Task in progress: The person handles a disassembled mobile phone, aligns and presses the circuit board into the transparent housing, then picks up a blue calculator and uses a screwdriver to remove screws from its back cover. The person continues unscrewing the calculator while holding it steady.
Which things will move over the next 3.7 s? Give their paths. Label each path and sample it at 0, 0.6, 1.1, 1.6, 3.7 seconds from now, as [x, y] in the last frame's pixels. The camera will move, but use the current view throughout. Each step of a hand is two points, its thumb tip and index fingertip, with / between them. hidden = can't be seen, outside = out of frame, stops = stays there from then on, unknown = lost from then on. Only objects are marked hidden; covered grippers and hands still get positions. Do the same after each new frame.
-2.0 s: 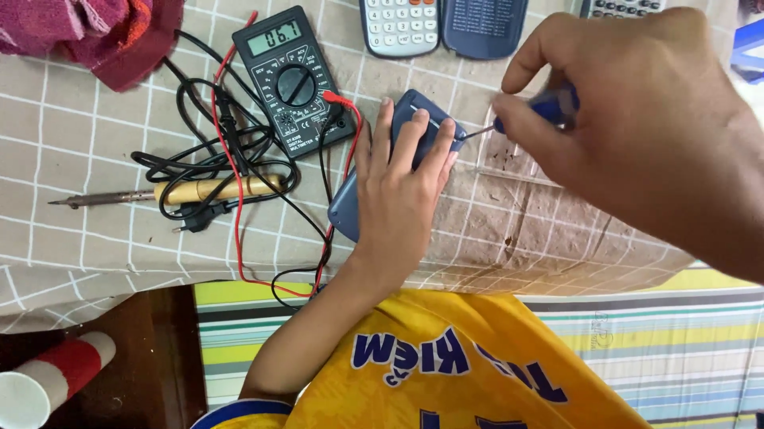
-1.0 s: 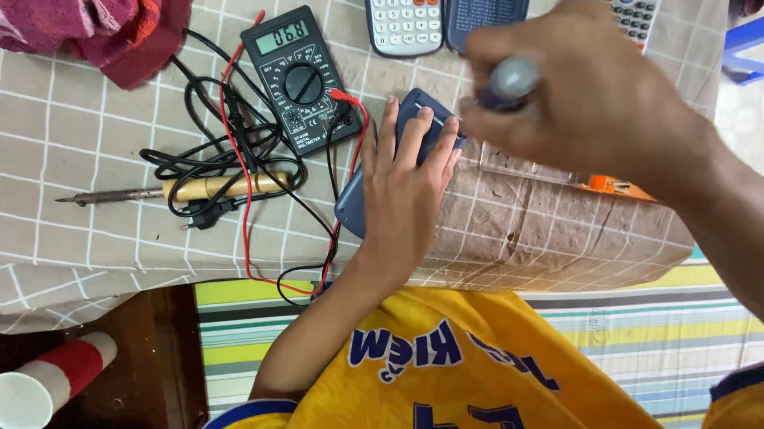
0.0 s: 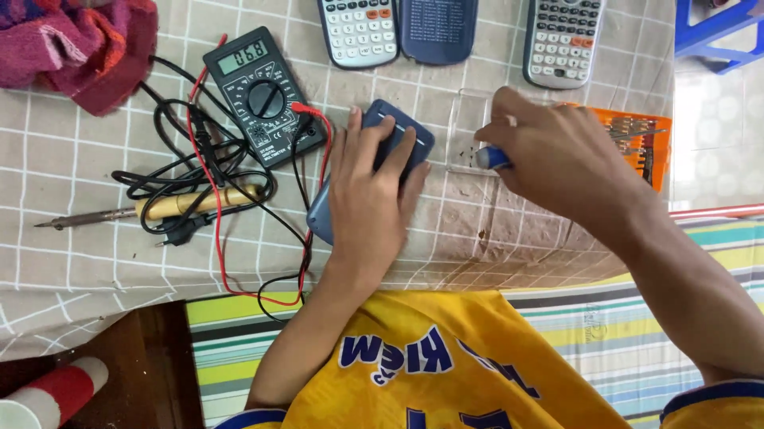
blue-handled screwdriver: [492, 157] [482, 119] [400, 87] [393, 81] [499, 253]
dark blue-backed calculator: [372, 170] [369, 166] [370, 171] [368, 173] [388, 171]
left hand: [424, 161]/[413, 132] [409, 183]/[398, 163] [403, 187]/[396, 158] [400, 185]/[393, 160] [413, 182]/[404, 158]
right hand: [491, 154]/[482, 142] [459, 131]/[469, 112] [383, 109]/[383, 99] [380, 108]/[386, 103] [757, 199]/[739, 211]

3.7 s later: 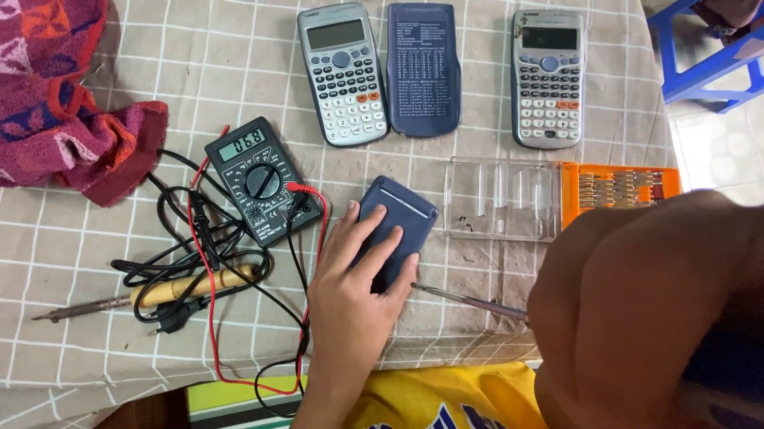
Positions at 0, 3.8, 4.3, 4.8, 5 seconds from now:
blue-handled screwdriver: [519, 315] hidden hidden [365, 152] [364, 153]
dark blue-backed calculator: [384, 244] [366, 245] [368, 245] [369, 246] [375, 254]
left hand: [411, 254]/[400, 230] [399, 253]/[380, 220] [403, 253]/[384, 218] [400, 257]/[385, 222] [406, 262]/[389, 225]

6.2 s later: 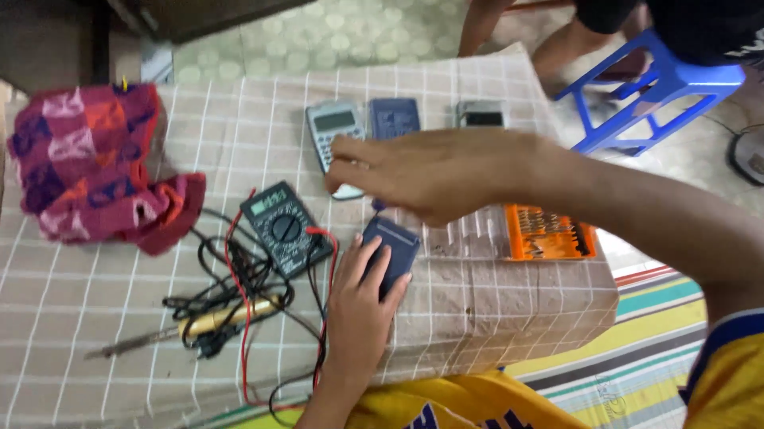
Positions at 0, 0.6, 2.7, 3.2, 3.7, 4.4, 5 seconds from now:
blue-handled screwdriver: [378, 205] [370, 201] hidden [385, 189] [395, 190] [564, 251] [562, 260]
left hand: [406, 275]/[388, 249] [401, 275]/[383, 250] [405, 276]/[388, 253] [404, 277]/[386, 254] [407, 277]/[390, 252] [448, 250]/[440, 263] [446, 255]/[442, 267]
right hand: [416, 188]/[346, 196] [375, 201]/[350, 180] unknown

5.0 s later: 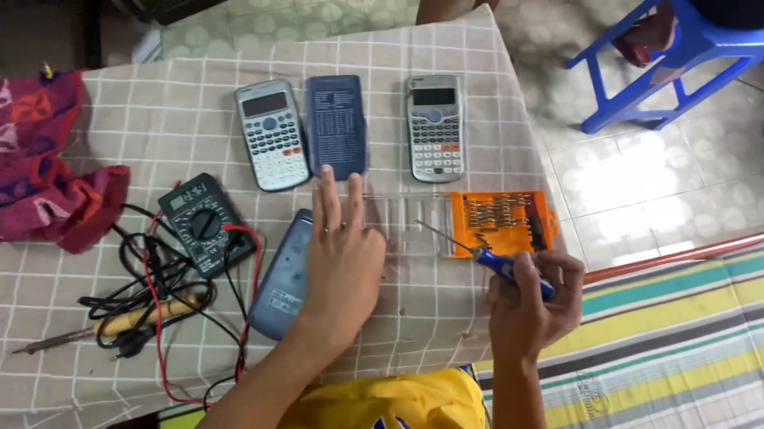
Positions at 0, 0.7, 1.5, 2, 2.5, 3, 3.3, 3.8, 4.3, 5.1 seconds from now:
blue-handled screwdriver: [489, 260] [467, 256] [332, 116] [331, 128] [337, 136] [355, 147] [440, 192] [395, 253] [349, 258] [344, 268]
dark blue-backed calculator: [290, 274] [290, 274] [290, 274] [290, 274] [290, 274] [290, 274] [290, 274] [301, 262] [309, 259] [312, 258]
left hand: [371, 252]/[365, 264] [327, 252]/[325, 244] [242, 130]/[239, 114] [240, 135]/[256, 131] [245, 142]/[264, 140] [253, 146]/[269, 141] [265, 197]/[281, 194] [302, 283]/[311, 265] [313, 293]/[316, 277] [313, 293]/[313, 269]
right hand: [522, 254]/[532, 269] [498, 249]/[507, 256] [358, 97]/[370, 104] [355, 106]/[372, 112] [358, 113]/[377, 115] [381, 119]/[405, 127] [483, 183]/[477, 181] [414, 223]/[434, 229] [348, 230]/[369, 231] [344, 244]/[367, 239]

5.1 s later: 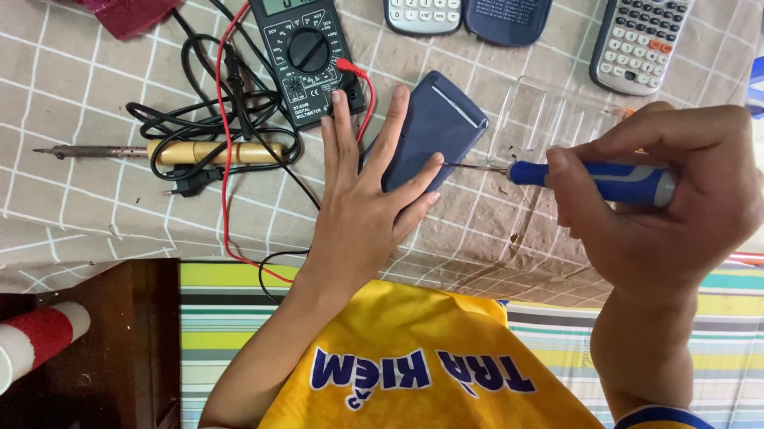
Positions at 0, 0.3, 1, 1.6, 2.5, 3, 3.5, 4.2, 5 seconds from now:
blue-handled screwdriver: [537, 174] [531, 177] [545, 175] [596, 209] [627, 227] [629, 226] [620, 224] [551, 179] [539, 183]
left hand: [437, 191]/[445, 161] [435, 192]/[443, 162] [436, 193]/[427, 164] [435, 136]/[426, 170] [424, 129]/[419, 158] [428, 131]/[443, 125] [433, 136]/[415, 169] [429, 178]/[419, 152] [428, 171]/[413, 161]
right hand: [546, 140]/[613, 143] [541, 143]/[604, 144] [574, 145]/[628, 146] [650, 192]/[680, 218] [707, 227]/[679, 250] [704, 237]/[679, 233] [701, 219]/[682, 233] [577, 153]/[627, 164] [564, 158]/[615, 169]

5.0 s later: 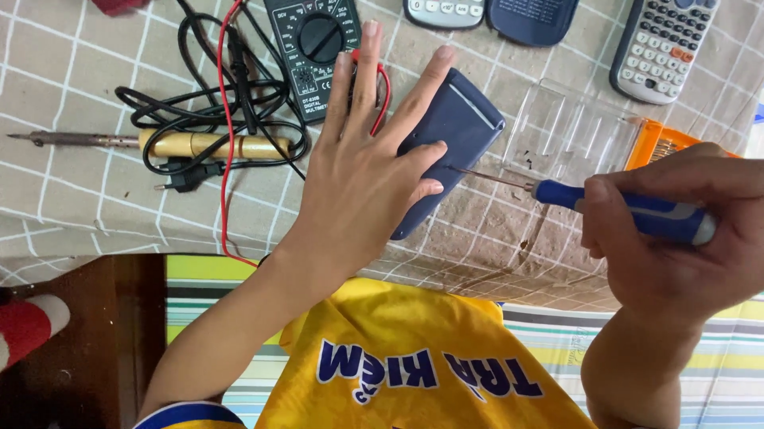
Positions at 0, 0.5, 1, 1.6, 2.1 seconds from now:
blue-handled screwdriver: [563, 195] [558, 193] [543, 187] [486, 202] [472, 192]
left hand: [441, 175]/[428, 165] [446, 179]/[421, 170] [443, 186]/[438, 158] [440, 189]/[440, 159] [439, 191]/[437, 161]
right hand: [591, 171]/[648, 188] [579, 168]/[627, 184] [467, 189]/[537, 146] [435, 243]/[482, 171] [439, 214]/[449, 136]

